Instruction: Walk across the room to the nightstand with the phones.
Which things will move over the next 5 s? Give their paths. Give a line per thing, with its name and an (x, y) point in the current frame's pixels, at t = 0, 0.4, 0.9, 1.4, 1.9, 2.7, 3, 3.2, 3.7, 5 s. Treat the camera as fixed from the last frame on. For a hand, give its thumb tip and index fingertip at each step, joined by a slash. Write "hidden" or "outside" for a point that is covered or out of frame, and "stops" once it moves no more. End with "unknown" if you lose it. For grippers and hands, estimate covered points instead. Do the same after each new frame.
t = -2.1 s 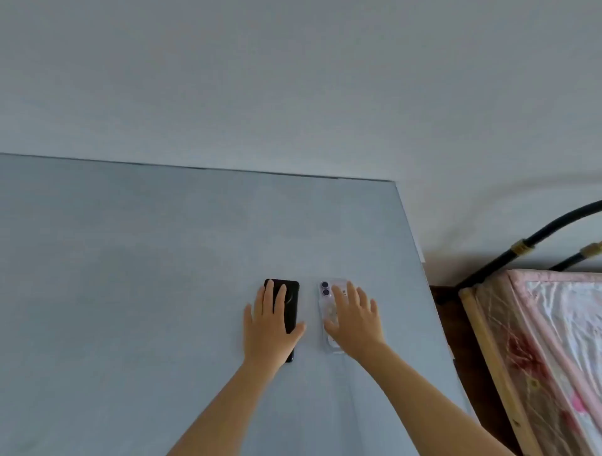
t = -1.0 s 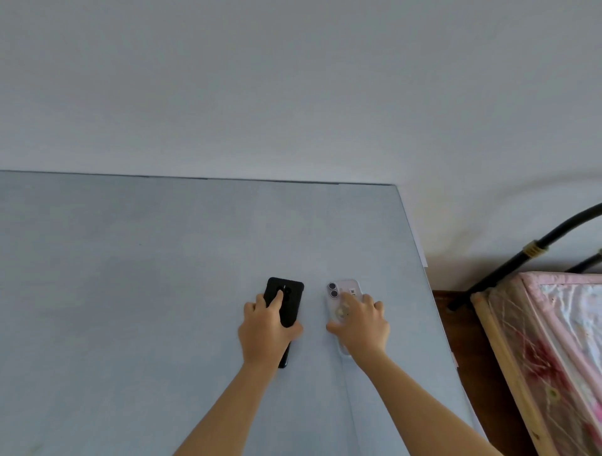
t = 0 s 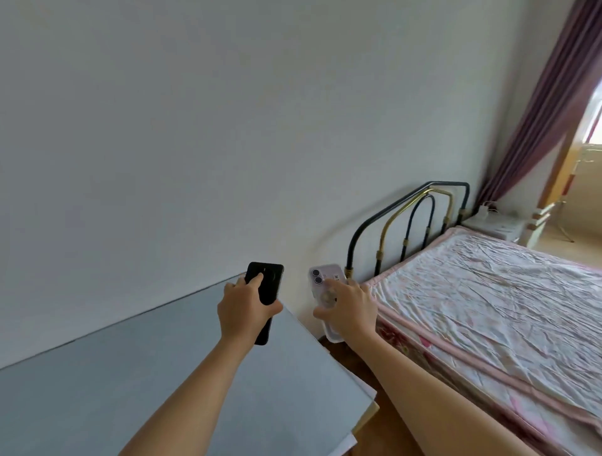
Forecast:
black phone: (261, 302) (384, 336) outside hidden hidden hidden hidden hidden hidden outside
lavender phone in clear case: (331, 302) (480, 370) outside hidden hidden hidden hidden hidden hidden outside
left hand: (278, 301)/(261, 272) (412, 341)/(391, 292) outside unknown
right hand: (317, 306)/(324, 282) (449, 367)/(475, 332) outside unknown

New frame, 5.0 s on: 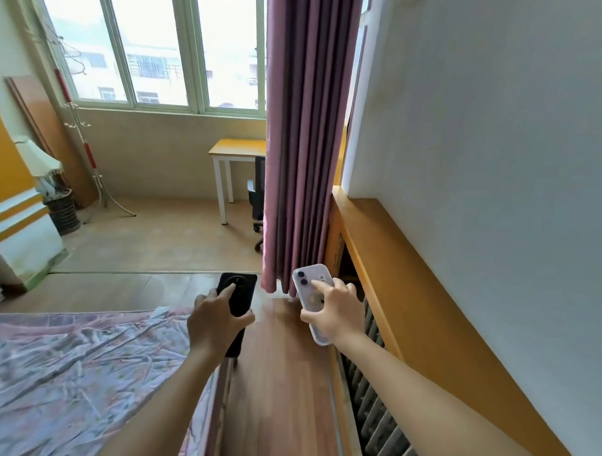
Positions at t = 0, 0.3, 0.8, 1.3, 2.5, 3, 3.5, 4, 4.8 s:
black phone: (231, 312) (244, 269) (243, 219) (235, 196) (164, 180) (106, 184) (61, 186) (6, 191) outside
lavender phone in clear case: (318, 304) (307, 254) (294, 201) (274, 180) (197, 159) (142, 158) (94, 159) (36, 161) outside
left hand: (250, 313)/(233, 284) (260, 265)/(246, 244) (256, 213)/(243, 200) (245, 189)/(234, 179) (174, 169)/(156, 166) (118, 172)/(96, 170) (72, 173)/(49, 172) (17, 176)/outside outside
right hand: (302, 306)/(314, 277) (293, 257)/(303, 236) (283, 203)/(290, 189) (265, 182)/(270, 173) (195, 163)/(187, 157) (140, 163)/(131, 157) (92, 164)/(82, 158) (33, 166)/(21, 162) outside

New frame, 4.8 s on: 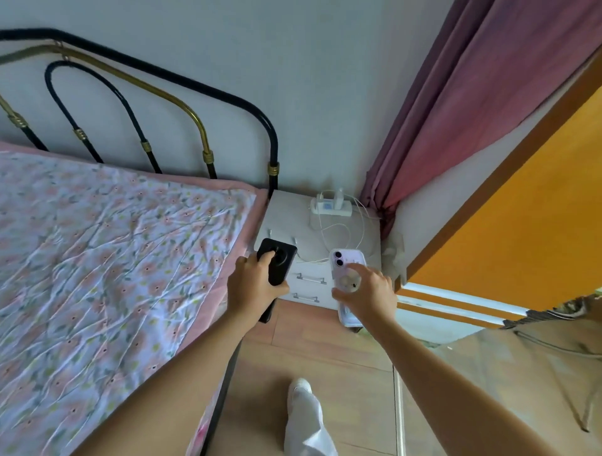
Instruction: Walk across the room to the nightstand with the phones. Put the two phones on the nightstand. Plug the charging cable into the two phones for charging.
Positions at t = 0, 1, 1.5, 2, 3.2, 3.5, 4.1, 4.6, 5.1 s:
black phone: (269, 278) (283, 240) (287, 227) stops
lavender phone in clear case: (351, 287) (310, 236) (313, 223) stops
white charging cable: (306, 260) (306, 260) (306, 260) (306, 260) (283, 255) (285, 266) (292, 270) (294, 266) (294, 265)
left hand: (283, 283)/(271, 250) (293, 227)/(282, 217) (295, 218)/(285, 207) (299, 221)/(284, 209) (271, 226)/(270, 226) (278, 236)/(275, 233) (283, 239)/(281, 237) stops
right hand: (333, 289)/(345, 265) (301, 243)/(313, 235) (305, 232)/(318, 223) (303, 230)/(317, 221) (288, 224)/(292, 215) (289, 218)/(293, 208) stops

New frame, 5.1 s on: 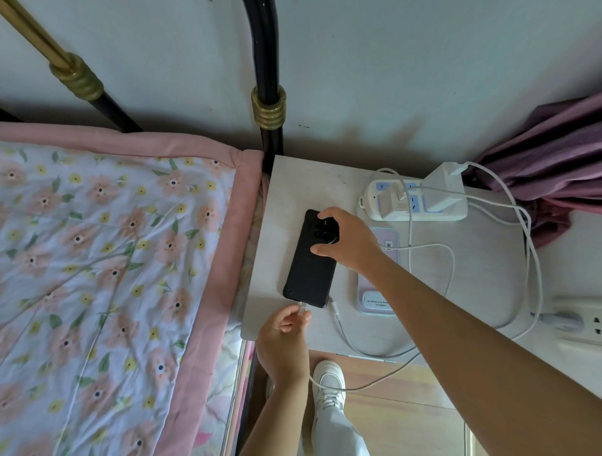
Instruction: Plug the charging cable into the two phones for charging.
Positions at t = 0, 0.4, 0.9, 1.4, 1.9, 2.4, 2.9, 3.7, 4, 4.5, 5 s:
white charging cable: (340, 389) (336, 388) (335, 384) (329, 373) (326, 375) (284, 343) stops
white charging cable: (355, 349) (355, 349) (355, 349) (355, 349) (355, 349) (355, 349) (390, 378) (401, 376) stops
left hand: (307, 311)/(305, 309) (309, 311)/(306, 309) (306, 310)/(303, 307) (295, 307)/(293, 302) (295, 301)/(287, 301) (357, 316)/(334, 324) (369, 332)/(368, 321) (367, 330)/(379, 328) (364, 330)/(377, 327) stops
right hand: (311, 248)/(318, 216) (327, 220)/(323, 210) (330, 222)/(322, 211) (321, 216)/(317, 206) (320, 219)/(321, 205) (361, 251)/(360, 221) (378, 269)/(393, 248) (350, 261)/(382, 234) stops

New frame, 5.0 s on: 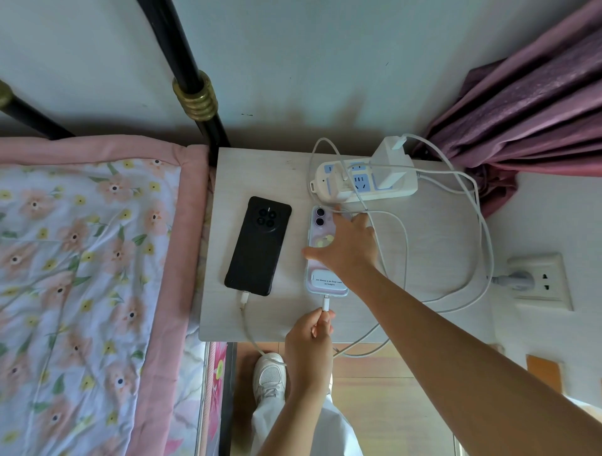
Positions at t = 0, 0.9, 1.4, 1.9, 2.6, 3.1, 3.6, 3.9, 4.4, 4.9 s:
white charging cable: (360, 355) (361, 358) (361, 360) (363, 362) (367, 359) (366, 359) (365, 358) (365, 357) (359, 352) (327, 342)
left hand: (321, 313)/(337, 313) (320, 315)/(338, 316) (321, 319)/(336, 319) (321, 320)/(336, 318) (328, 304)/(345, 321) (325, 302)/(342, 320) (323, 301)/(340, 319) (321, 299)/(339, 314) (316, 294)/(329, 307) (324, 288)/(306, 291)

